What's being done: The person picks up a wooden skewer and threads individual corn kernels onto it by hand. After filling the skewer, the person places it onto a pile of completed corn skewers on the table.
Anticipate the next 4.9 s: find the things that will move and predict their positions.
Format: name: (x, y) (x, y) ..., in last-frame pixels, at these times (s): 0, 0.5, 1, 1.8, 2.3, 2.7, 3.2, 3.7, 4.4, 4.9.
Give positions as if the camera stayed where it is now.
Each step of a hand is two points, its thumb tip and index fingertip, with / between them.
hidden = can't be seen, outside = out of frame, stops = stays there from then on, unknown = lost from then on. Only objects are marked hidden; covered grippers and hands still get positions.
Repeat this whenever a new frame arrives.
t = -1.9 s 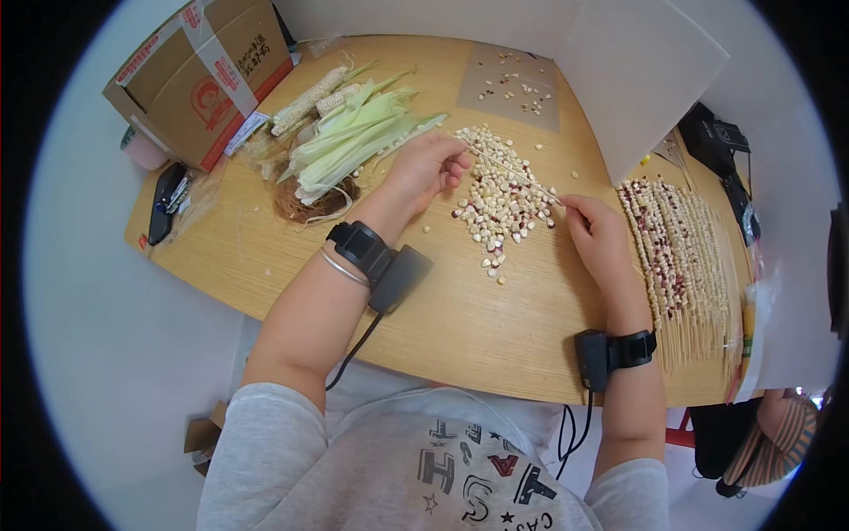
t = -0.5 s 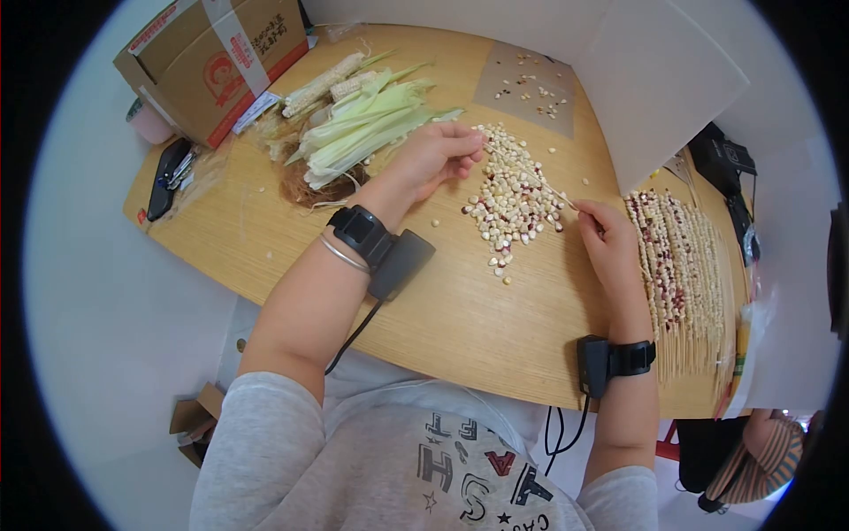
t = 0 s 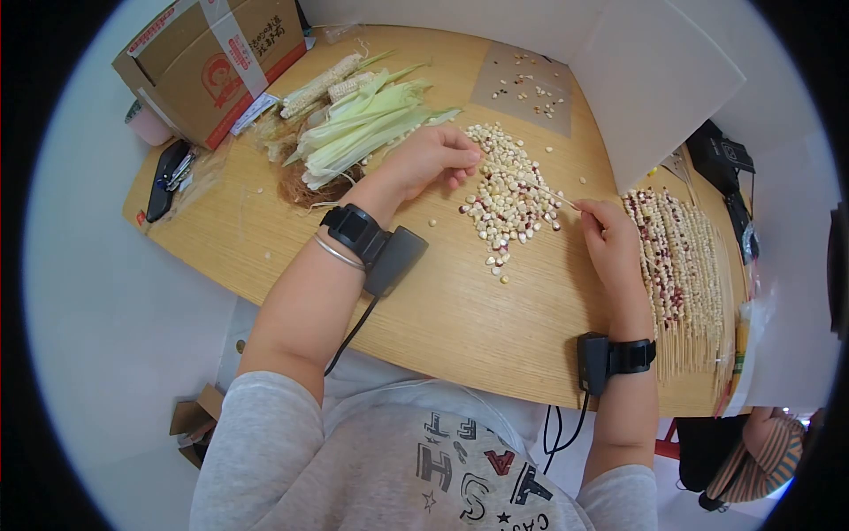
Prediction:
wooden skewer: (531, 178) (524, 170) (516, 173) (510, 164) (513, 165) (518, 167) (518, 165) (509, 157) (491, 130) (496, 117)
left hand: (480, 153)/(480, 156) (471, 127)/(475, 130) (467, 125)/(463, 128) (447, 114)/(451, 119) (446, 116)/(443, 119) (453, 117)/(454, 121) (453, 114)/(458, 117) (478, 128)/(482, 130) (516, 158)/(516, 163) (529, 166)/(528, 170)
right hand: (585, 216)/(581, 206) (574, 214)/(570, 203) (564, 222)/(560, 210) (570, 217)/(567, 211) (568, 218)/(564, 214) (576, 218)/(571, 215) (574, 219)/(566, 214) (564, 218)/(559, 210) (570, 212)/(565, 200) (561, 214)/(561, 188)

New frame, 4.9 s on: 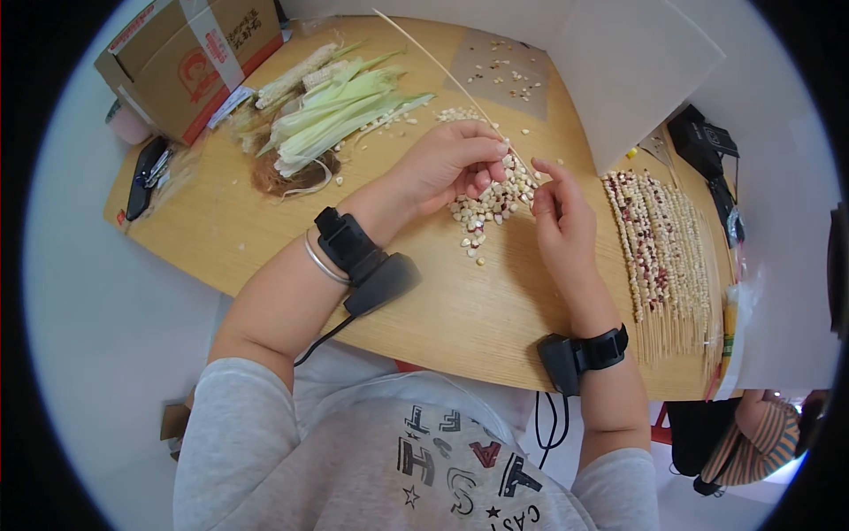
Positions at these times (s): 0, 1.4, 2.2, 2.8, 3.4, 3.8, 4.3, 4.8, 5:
wooden skewer: (468, 97) (498, 107) (506, 127) (495, 149) stops
left hand: (503, 144)/(502, 149) (498, 144)/(490, 154) (458, 136)/(459, 131) (407, 103)/(416, 102) (414, 104)/(425, 101) stops
right hand: (538, 193)/(537, 167) (551, 183)/(551, 179) (557, 189)/(559, 187) (564, 195)/(566, 195) stops

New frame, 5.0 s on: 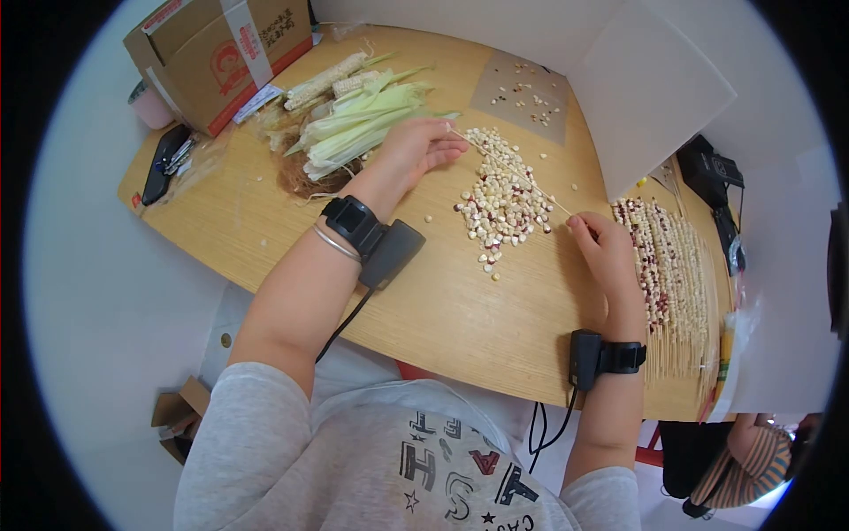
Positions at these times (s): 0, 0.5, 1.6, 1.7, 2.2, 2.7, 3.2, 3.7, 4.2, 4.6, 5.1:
wooden skewer: (515, 174) (518, 173) (504, 164) (505, 166) (508, 158) (510, 163) (494, 139) (480, 141) (532, 150) (552, 163) (543, 166)
left hand: (446, 125)/(454, 124) (452, 125)/(459, 128) (426, 108)/(430, 111) (426, 106)/(430, 109) (432, 98)/(438, 98) (436, 103)/(440, 105) (505, 158)/(505, 159) (532, 202)/(526, 207) (467, 150)/(471, 143) (468, 152)/(471, 138) (471, 157)/(475, 153)
right hand: (576, 221)/(578, 223) (577, 220)/(579, 222) (581, 217)/(580, 217) (579, 218)/(578, 218) (579, 216)/(579, 217) (578, 217)/(578, 218) (560, 214)/(557, 218) (545, 218)/(544, 206) (574, 219)/(574, 207) (596, 228)/(591, 209) (588, 226)/(584, 212)

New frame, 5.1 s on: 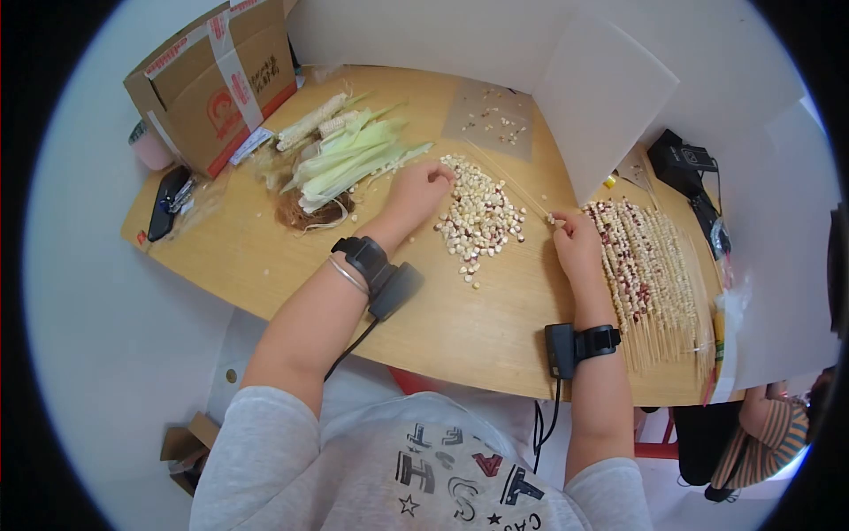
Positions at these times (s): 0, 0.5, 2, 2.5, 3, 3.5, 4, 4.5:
left hand: (445, 182)/(448, 178) (471, 211)/(468, 200) (445, 178)/(446, 175) (443, 194)/(433, 194) (414, 240)/(415, 231) (422, 190)/(425, 185) (445, 191)/(443, 184) (446, 192)/(445, 185)

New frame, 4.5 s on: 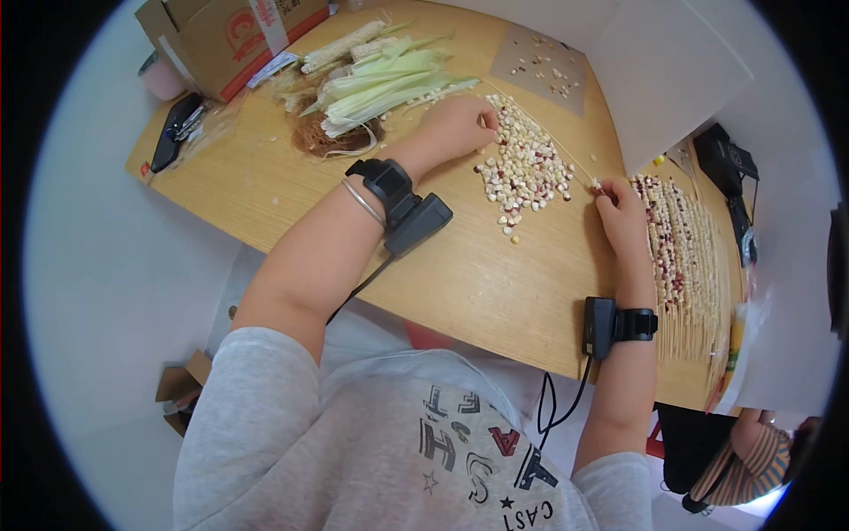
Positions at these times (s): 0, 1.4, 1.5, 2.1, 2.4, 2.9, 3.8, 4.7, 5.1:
wooden skewer: (553, 142) (528, 136) (528, 137) (529, 137) (531, 137) (531, 137) (531, 133) (538, 130) (519, 112)
left hand: (492, 133)/(490, 126) (453, 85)/(460, 84) (453, 85)/(459, 84) (454, 86)/(459, 85) (455, 86)/(459, 84) (458, 86)/(461, 85) (462, 73)/(460, 78) (468, 70)/(463, 75) (521, 119)/(518, 120)
right hand: (602, 196)/(600, 189) (596, 191)/(594, 186) (596, 191)/(594, 187) (595, 192)/(594, 187) (596, 191)/(594, 187) (596, 193)/(595, 187) (594, 191)/(591, 185) (594, 189)/(592, 182) (575, 186)/(572, 179)

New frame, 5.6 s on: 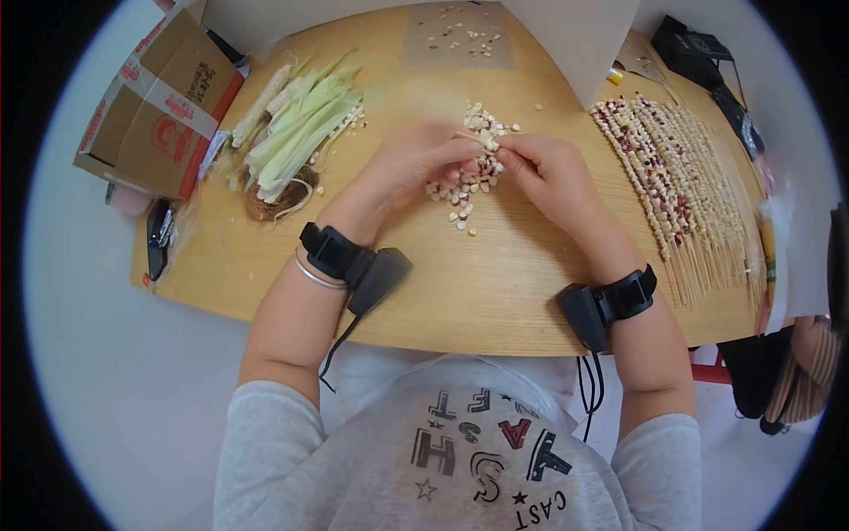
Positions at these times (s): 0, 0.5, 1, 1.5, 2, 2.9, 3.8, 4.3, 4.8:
wooden skewer: (422, 121) (465, 77) (464, 76) (461, 82) (459, 84) (442, 119) (440, 118) (443, 115) (465, 101)
left hand: (477, 145)/(476, 146) (415, 111)/(419, 93) (411, 104)/(399, 85) (463, 157)/(464, 139) (425, 110)/(427, 103) (347, 98)/(355, 96) (346, 97)/(353, 94) (346, 98)/(349, 95) (443, 156)/(443, 149)
right hand: (506, 155)/(501, 146) (544, 131)/(544, 124) (542, 131)/(543, 126) (540, 134)/(538, 130) (538, 135)/(539, 131) (534, 148)/(533, 140) (532, 152)/(529, 143) (537, 146)/(536, 140) (545, 140)/(546, 134)

